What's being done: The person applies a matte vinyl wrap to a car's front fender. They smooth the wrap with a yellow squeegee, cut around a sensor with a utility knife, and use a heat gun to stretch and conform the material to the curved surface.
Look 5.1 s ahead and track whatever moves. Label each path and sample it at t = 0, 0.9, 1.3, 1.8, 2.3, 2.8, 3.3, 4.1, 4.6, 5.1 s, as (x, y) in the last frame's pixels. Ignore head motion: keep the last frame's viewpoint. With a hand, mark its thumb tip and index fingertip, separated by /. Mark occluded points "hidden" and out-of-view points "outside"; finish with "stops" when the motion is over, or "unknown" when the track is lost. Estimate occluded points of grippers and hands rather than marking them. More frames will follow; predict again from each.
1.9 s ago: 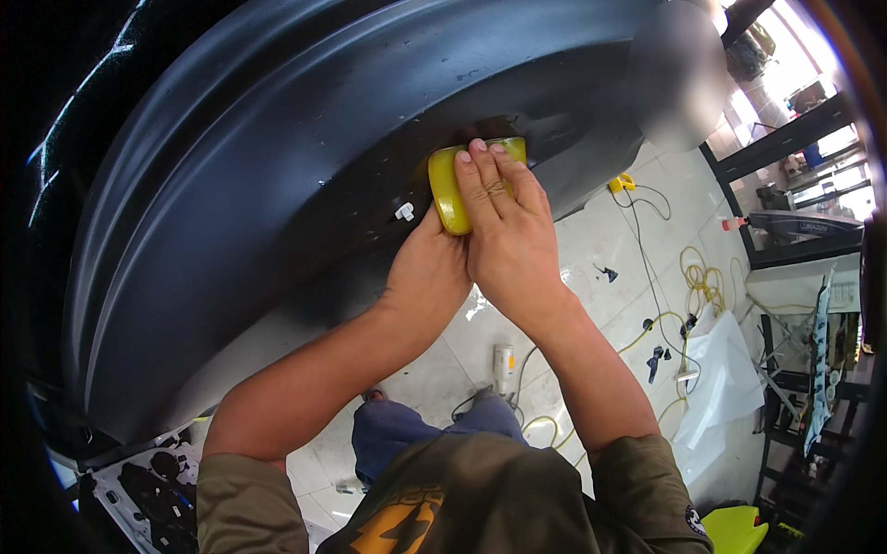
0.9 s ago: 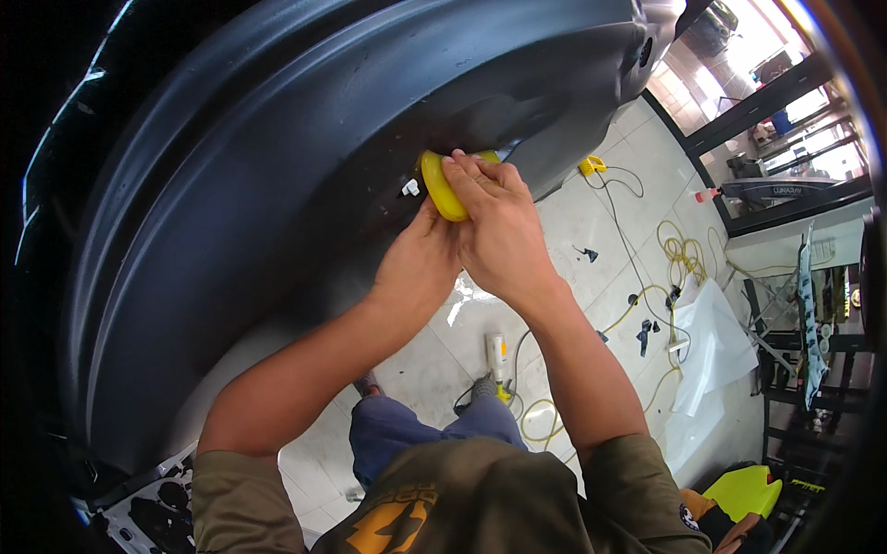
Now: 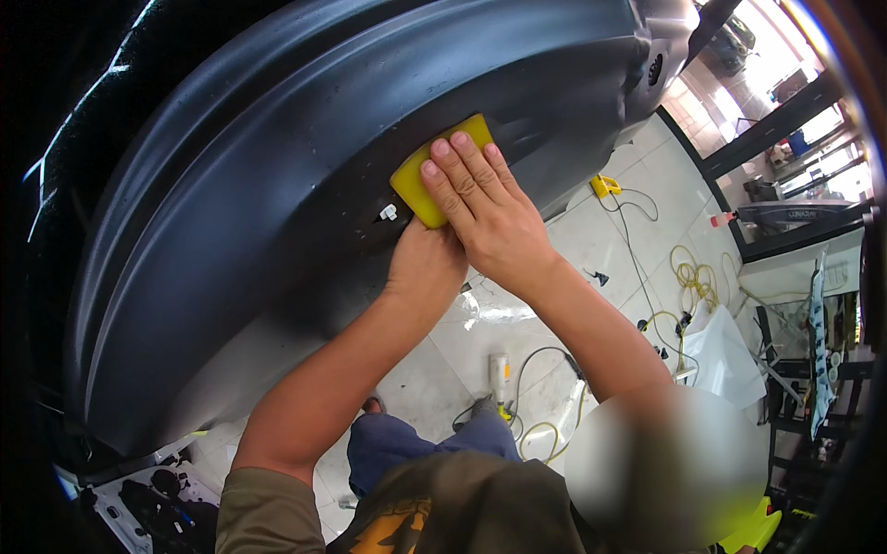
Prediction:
yellow squeegee: (438, 169) (450, 186) (451, 193) (589, 274) (553, 328) (560, 264) (433, 241) (584, 155) (380, 275) (436, 237)
left hand: (457, 236)/(469, 185) (445, 271)/(454, 224) (436, 284)/(446, 239) (439, 247)/(463, 163) (444, 240)/(457, 160) (394, 177)/(429, 145) (414, 237)/(447, 172) (399, 240)/(440, 178) (400, 226)/(441, 179) (399, 221)/(441, 179)
right hand: (454, 210)/(426, 163) (457, 218)/(444, 165) (455, 227)/(451, 173) (595, 292)/(595, 270) (567, 340)/(565, 320) (566, 263)/(571, 249) (435, 242)/(445, 230) (575, 162)/(583, 149) (390, 286)/(403, 269) (437, 248)/(452, 237)

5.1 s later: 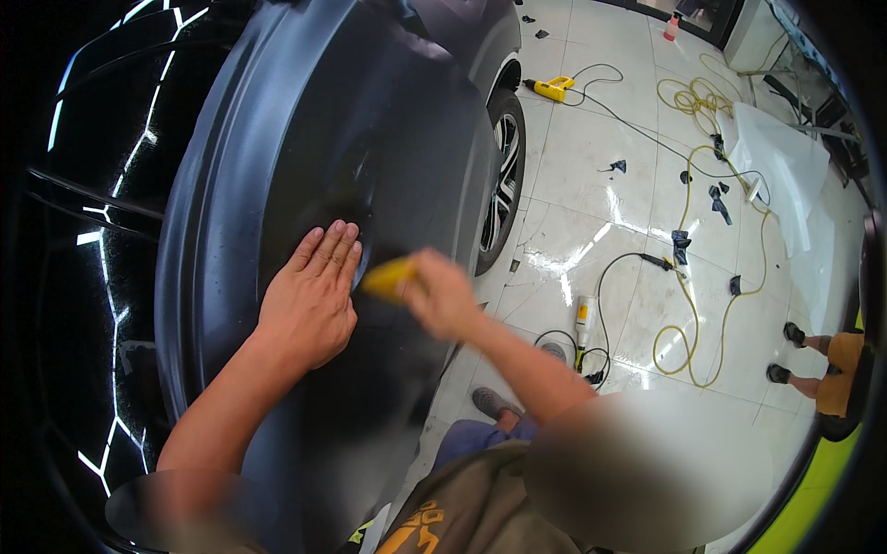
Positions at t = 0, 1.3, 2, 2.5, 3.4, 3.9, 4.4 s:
yellow squeegee: (392, 278) (488, 216) outside outside stops
left hand: (347, 296)/(353, 240) (374, 300)/(364, 239) (518, 426)/(516, 392) (469, 460)/(462, 456) (504, 519)/(504, 518) (490, 507)/(485, 507) (455, 542)/(453, 537)
right hand: (398, 287)/(405, 268) (488, 213)/(493, 194) outside (630, 490)/(615, 493) (602, 436)/(609, 428) (591, 436)/(596, 428) (592, 432)/(593, 420)

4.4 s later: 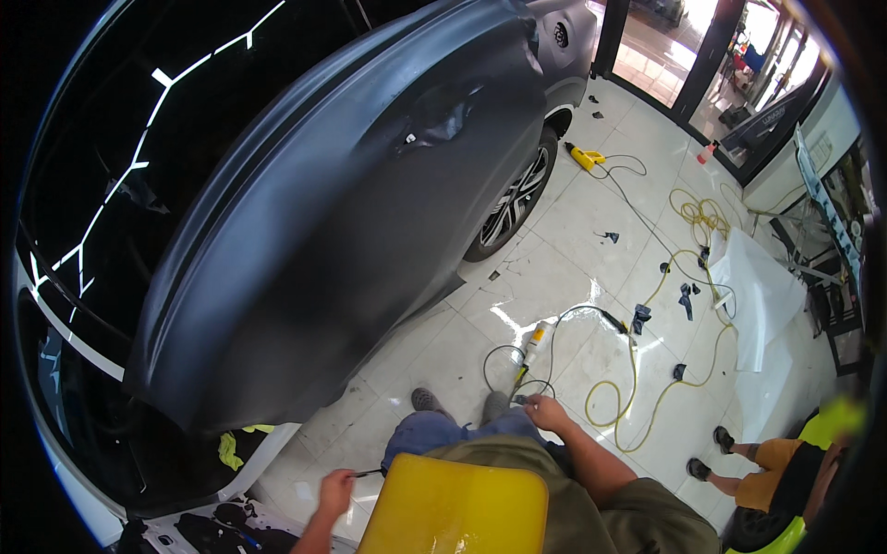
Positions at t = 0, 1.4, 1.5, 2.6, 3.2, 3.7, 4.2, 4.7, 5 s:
utility knife: (527, 400) (451, 214) (450, 211) (388, 181) stops
left hand: (352, 477)/(352, 471) (368, 162)/(393, 143) (368, 162)/(394, 143) (359, 160)/(387, 150) stops
right hand: (524, 409)/(527, 403) (451, 227)/(446, 214) (448, 224)/(443, 212) (376, 201)/(391, 185) (378, 195)/(397, 178) (381, 192)/(395, 178) (383, 190)/(396, 176) (389, 191)/(395, 177) (389, 194)/(398, 184)

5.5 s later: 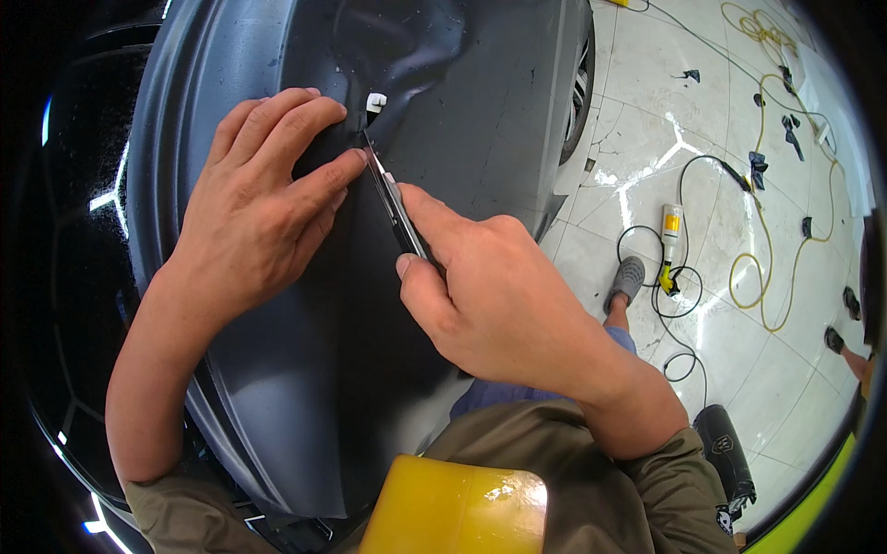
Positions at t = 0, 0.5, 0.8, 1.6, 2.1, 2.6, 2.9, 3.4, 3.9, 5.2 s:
utility knife: (396, 213) (401, 217) (401, 215) (451, 210) (389, 242) (391, 245) (390, 244) (386, 250) (380, 262) (415, 209)
left hand: (311, 191)/(348, 155) (306, 190)/(348, 152) (308, 190)/(348, 153) (340, 182)/(365, 134) (320, 183)/(353, 135) (321, 184)/(354, 139) (321, 187)/(356, 142) (317, 194)/(352, 150) (313, 197)/(351, 157) (322, 232)/(355, 177)
right hand: (411, 265)/(397, 203) (420, 269)/(403, 212) (418, 266)/(415, 212) (460, 216)/(430, 195) (387, 225)/(371, 233) (384, 225)/(373, 239) (385, 217)/(371, 235) (384, 220)/(367, 239) (384, 226)/(359, 254) (424, 239)/(416, 189)

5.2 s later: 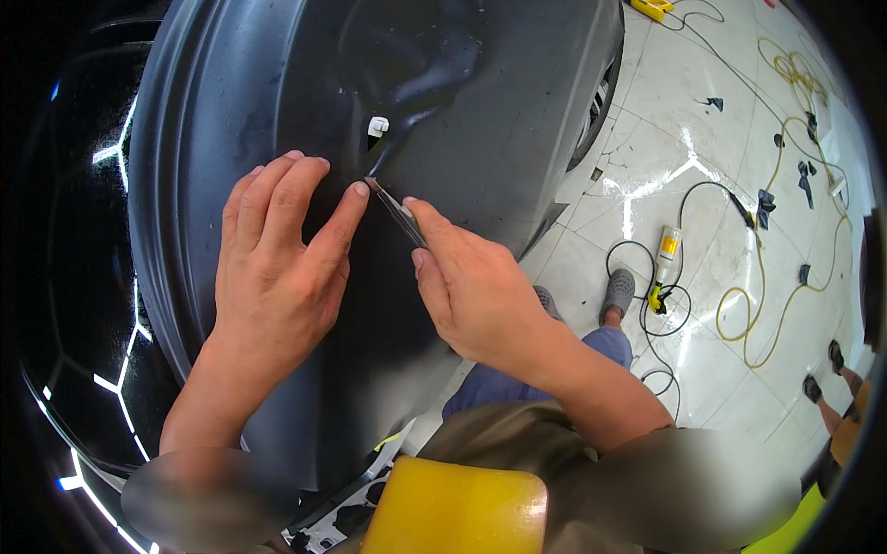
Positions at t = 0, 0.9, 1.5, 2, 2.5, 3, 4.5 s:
utility knife: (412, 229) (400, 224) (405, 209) (435, 163) (426, 155) (407, 148) (435, 177)
left hand: (320, 240)/(356, 192) (309, 236)/(342, 185) (308, 238)/(347, 187) (311, 240)/(355, 193) (316, 249)/(361, 195) (311, 245)/(361, 195) (354, 248)/(349, 203)
right hand: (417, 260)/(414, 209) (398, 247)/(396, 212) (421, 236)/(412, 205) (483, 185)/(457, 158) (480, 160)/(431, 139) (464, 137)/(422, 126) (391, 184)/(410, 151)

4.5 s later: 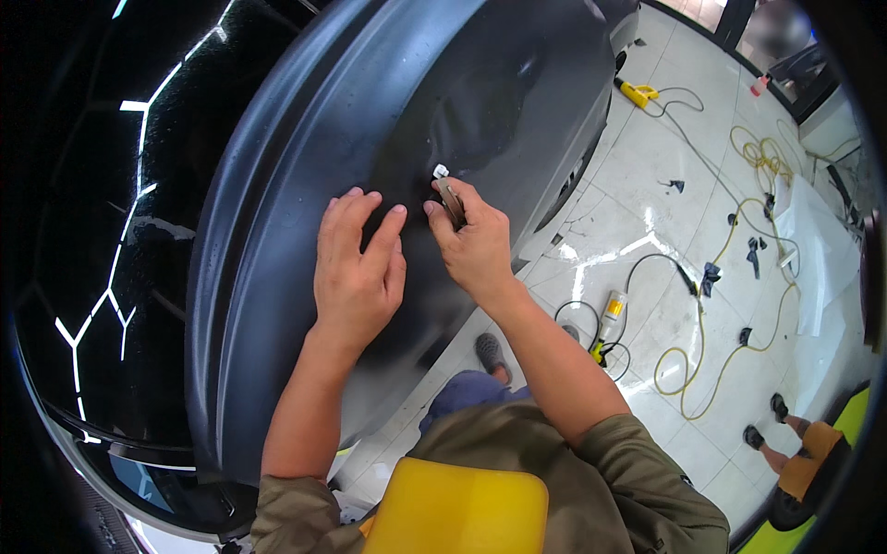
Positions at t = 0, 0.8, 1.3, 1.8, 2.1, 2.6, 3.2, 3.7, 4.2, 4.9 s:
utility knife: (453, 208) (463, 173) (460, 160) (471, 180) (452, 181) (492, 159) (524, 181) (483, 135) (465, 121) (464, 123)
left hand: (389, 242)/(400, 209) (401, 230)/(401, 199) (404, 232)/(403, 200) (406, 231)/(404, 198) (406, 230)/(405, 200) (463, 205)/(434, 181) (450, 179)/(443, 175) stops
right hand: (423, 205)/(439, 186) (431, 180)/(449, 181) (433, 175)/(453, 178) (439, 184)/(450, 174) (429, 184)/(446, 173) (464, 172)/(469, 176) (531, 199)/(514, 169) (522, 129)/(485, 117) (508, 101)/(461, 105) (504, 105)/(453, 111)

